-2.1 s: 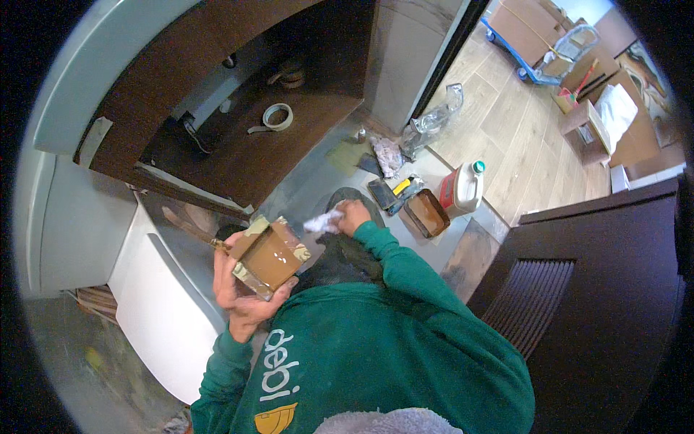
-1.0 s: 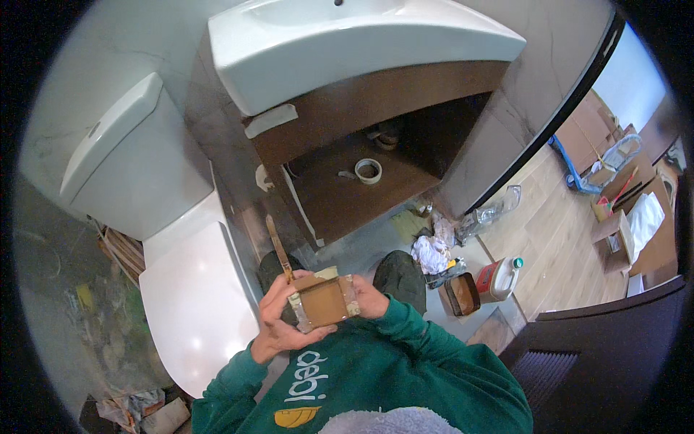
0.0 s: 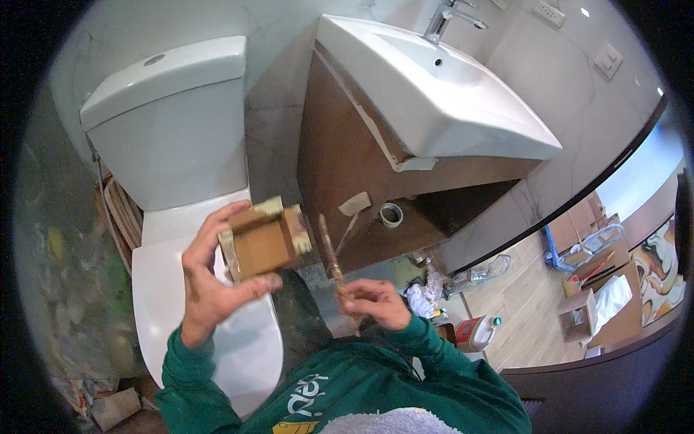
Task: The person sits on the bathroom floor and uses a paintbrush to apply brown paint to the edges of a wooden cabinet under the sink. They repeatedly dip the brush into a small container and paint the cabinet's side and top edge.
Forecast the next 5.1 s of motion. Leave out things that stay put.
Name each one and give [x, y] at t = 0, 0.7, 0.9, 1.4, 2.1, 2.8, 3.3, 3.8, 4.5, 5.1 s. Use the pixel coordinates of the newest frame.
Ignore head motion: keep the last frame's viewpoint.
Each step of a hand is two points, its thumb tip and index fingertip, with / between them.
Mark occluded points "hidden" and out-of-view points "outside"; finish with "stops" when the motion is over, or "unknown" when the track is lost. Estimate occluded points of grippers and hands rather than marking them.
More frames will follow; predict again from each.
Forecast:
small square paint container: [264, 244] [287, 219] [288, 221] [296, 228] [295, 227] [296, 230] [293, 224] [287, 221] stops
wooden-handled paintbrush: [337, 273] [396, 223] [383, 204] [328, 206] [339, 211] [327, 226] [345, 224] [348, 236] [360, 242] [360, 244]
left hand: [276, 285]/[253, 220] [291, 259]/[275, 203] [292, 262]/[277, 201] [297, 269]/[286, 208] [297, 264]/[284, 205] [298, 264]/[285, 207] [297, 257]/[282, 205] [293, 250]/[271, 207] stops
right hand: [347, 304]/[340, 296] [447, 242]/[441, 219] [448, 215]/[426, 197] [388, 216]/[358, 202] [386, 234]/[366, 208] [374, 237]/[353, 226] [403, 242]/[381, 221] [406, 259]/[384, 237] [413, 263]/[396, 246] [409, 269]/[396, 245]

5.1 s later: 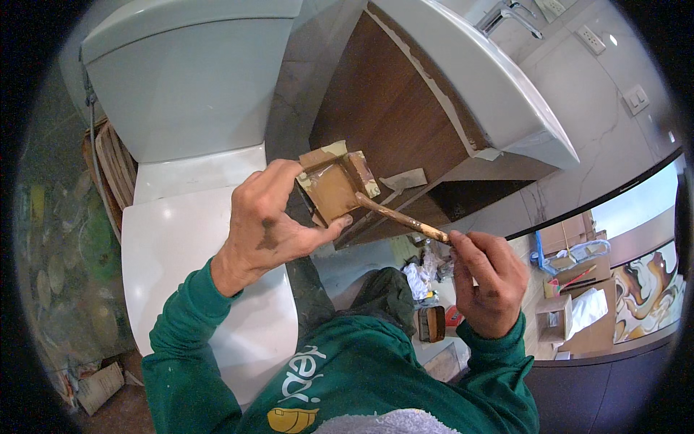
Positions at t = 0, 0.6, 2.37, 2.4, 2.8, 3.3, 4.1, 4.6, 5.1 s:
small square paint container: [336, 186] [352, 208] [351, 216] [353, 211] [354, 210] [350, 205] [347, 214] [350, 220] [350, 221]
wooden-handled paintbrush: [415, 226] [406, 199] [402, 233] [408, 225] [409, 208] [397, 226] [423, 230] [415, 232] [418, 235]
left hand: [337, 219]/[314, 169] [344, 237]/[333, 185] [347, 243]/[337, 190] [347, 242]/[338, 188] [346, 240]/[332, 191] [346, 236]/[332, 187] [339, 250]/[334, 192] stops
right hand: [460, 257]/[458, 232] [455, 234]/[442, 211] [454, 240]/[443, 231] [456, 240]/[445, 231] [458, 232]/[446, 220] [440, 256]/[432, 232] [470, 256]/[466, 242] [461, 250]/[456, 237] [462, 253]/[459, 237]

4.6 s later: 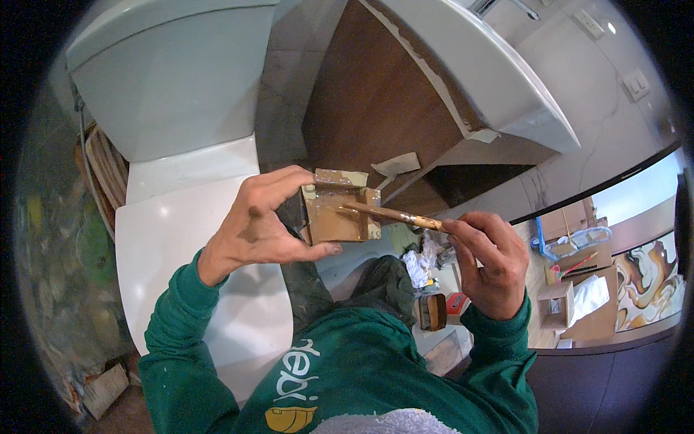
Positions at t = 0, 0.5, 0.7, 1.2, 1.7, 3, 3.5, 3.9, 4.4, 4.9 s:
small square paint container: [339, 208] [340, 210] [341, 210] [339, 211] [322, 199] [272, 172] stops
wooden-handled paintbrush: [410, 219] [413, 223] [412, 224] [421, 228] [409, 237] [370, 144] [376, 141] [368, 134] [376, 145] [377, 145]
left hand: [330, 247]/[324, 185] [330, 243]/[324, 182] [331, 247]/[325, 187] [328, 244]/[323, 185] [318, 237]/[310, 175] [286, 192]/[268, 169] stops
right hand: [459, 238]/[453, 224] [460, 241]/[457, 225] [459, 238]/[451, 224] [462, 245]/[458, 228] [448, 259]/[440, 246] [340, 162]/[345, 148] [350, 153]/[353, 141] [339, 149]/[345, 138] [346, 159]/[352, 142] [348, 158]/[352, 141]

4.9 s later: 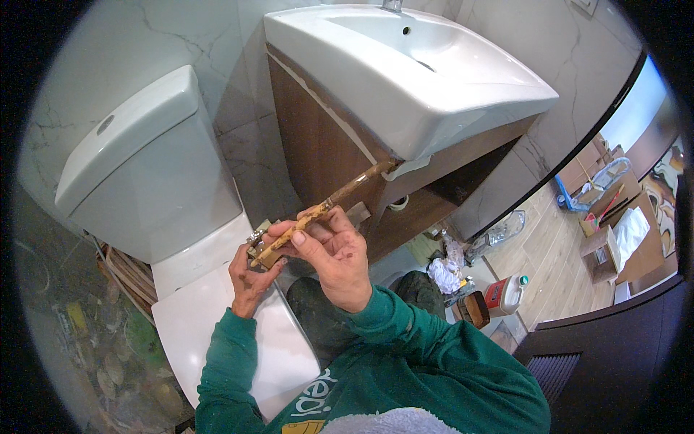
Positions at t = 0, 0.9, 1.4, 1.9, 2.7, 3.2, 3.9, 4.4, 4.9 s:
wooden-handled paintbrush: [321, 210] [315, 206] [312, 203] [309, 199] [305, 192] [302, 187] [305, 195] [304, 189] [299, 185]

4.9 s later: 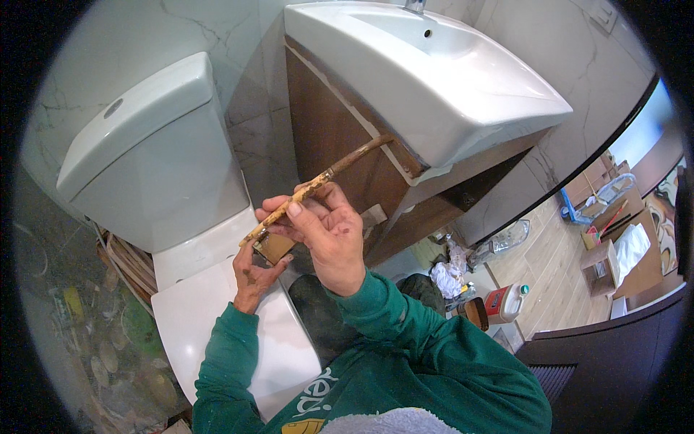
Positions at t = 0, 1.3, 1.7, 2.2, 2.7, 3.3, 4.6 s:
wooden-handled paintbrush: [316, 183] [306, 173] [304, 170] [301, 165] [296, 171] [306, 172] [318, 177]
right hand: [294, 203]/[295, 185] [288, 190]/[290, 177] [287, 186]/[288, 175] [285, 181]/[287, 171] [280, 186]/[283, 177] [292, 187]/[294, 175] [298, 194]/[300, 180]

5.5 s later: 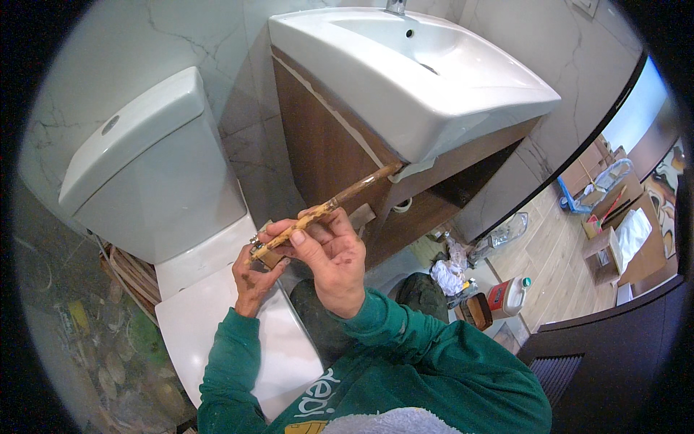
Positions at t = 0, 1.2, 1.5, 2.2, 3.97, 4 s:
wooden-handled paintbrush: [324, 208] [320, 214] [316, 212] [310, 208] [298, 183] [297, 185]
right hand: [296, 234]/[302, 217] [300, 239]/[298, 215] [298, 235]/[297, 215] [296, 228]/[294, 209] [282, 206]/[284, 193] [280, 206]/[282, 193]

